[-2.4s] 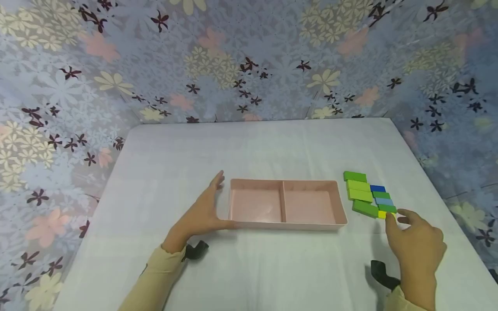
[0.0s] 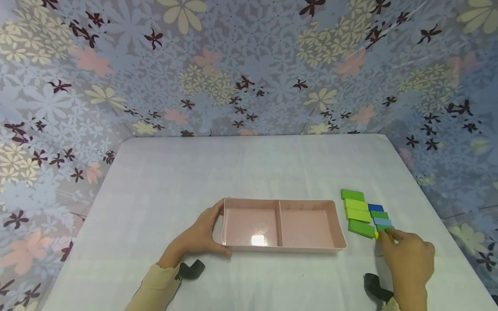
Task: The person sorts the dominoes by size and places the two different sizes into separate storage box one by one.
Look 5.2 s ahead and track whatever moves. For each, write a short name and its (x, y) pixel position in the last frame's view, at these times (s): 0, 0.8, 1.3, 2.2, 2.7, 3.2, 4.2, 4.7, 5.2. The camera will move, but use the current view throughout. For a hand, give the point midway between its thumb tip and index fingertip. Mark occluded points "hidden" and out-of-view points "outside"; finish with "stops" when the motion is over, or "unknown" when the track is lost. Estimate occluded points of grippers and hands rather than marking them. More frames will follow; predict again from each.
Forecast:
small yellow domino: (377, 235) (381, 235) (382, 236) (383, 219) (363, 211) (357, 210) (324, 210) (316, 212) (304, 213)
right hand: (392, 231) (390, 236) (389, 237) (388, 223) (368, 214) (361, 214) (329, 214) (320, 217) (309, 220)

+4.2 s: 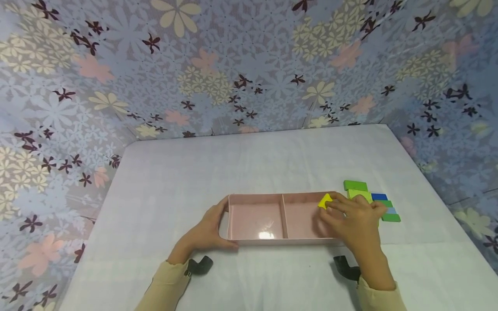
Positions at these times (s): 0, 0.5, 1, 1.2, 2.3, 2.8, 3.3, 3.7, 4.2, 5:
small yellow domino: (325, 201) (318, 205) (306, 206) (303, 206) (290, 213) stops
right hand: (331, 205) (322, 209) (311, 212) (308, 212) (297, 221) (294, 223) stops

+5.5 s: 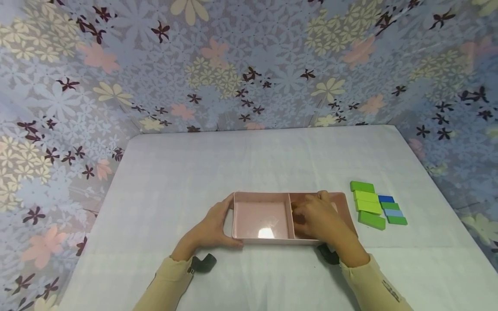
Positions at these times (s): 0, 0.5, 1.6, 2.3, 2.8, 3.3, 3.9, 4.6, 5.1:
right hand: (297, 222) (297, 217) (325, 209) (340, 205) (352, 202) (360, 202) (373, 200) (393, 201) (396, 203)

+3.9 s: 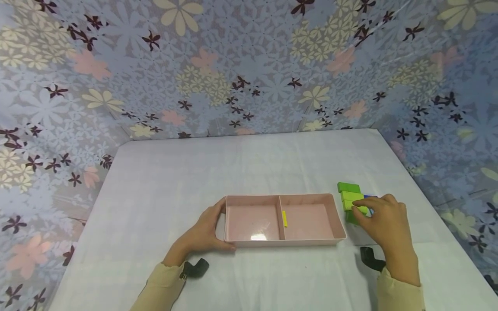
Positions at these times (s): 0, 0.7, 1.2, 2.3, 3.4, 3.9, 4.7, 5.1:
small green domino: (381, 226) (381, 226) (381, 226) (381, 226) (384, 220) (385, 217) (358, 202) (346, 199)
right hand: (359, 206) (378, 207) (380, 209) (381, 214) (382, 215) (383, 213) (360, 204) (349, 203)

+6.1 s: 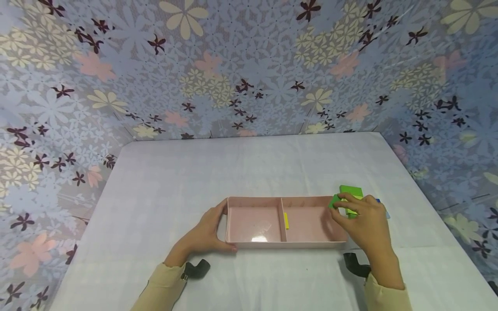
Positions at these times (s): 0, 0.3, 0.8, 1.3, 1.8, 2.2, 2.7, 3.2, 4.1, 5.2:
small green domino: (335, 201) (330, 204) (318, 208) (308, 211) (300, 213) (293, 215) (290, 218) stops
right hand: (338, 207) (334, 210) (322, 214) (314, 220) (306, 221) (299, 223) (297, 225) (295, 227) (294, 227) (325, 207)

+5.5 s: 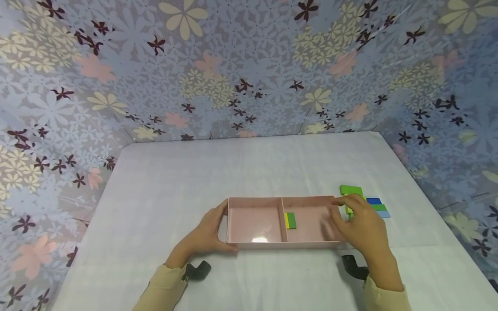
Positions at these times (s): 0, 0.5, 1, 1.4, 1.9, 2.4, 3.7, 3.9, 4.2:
right hand: (337, 206) (358, 207) (376, 208) (382, 211) (383, 216) (383, 217) (382, 218) (382, 218) (381, 214)

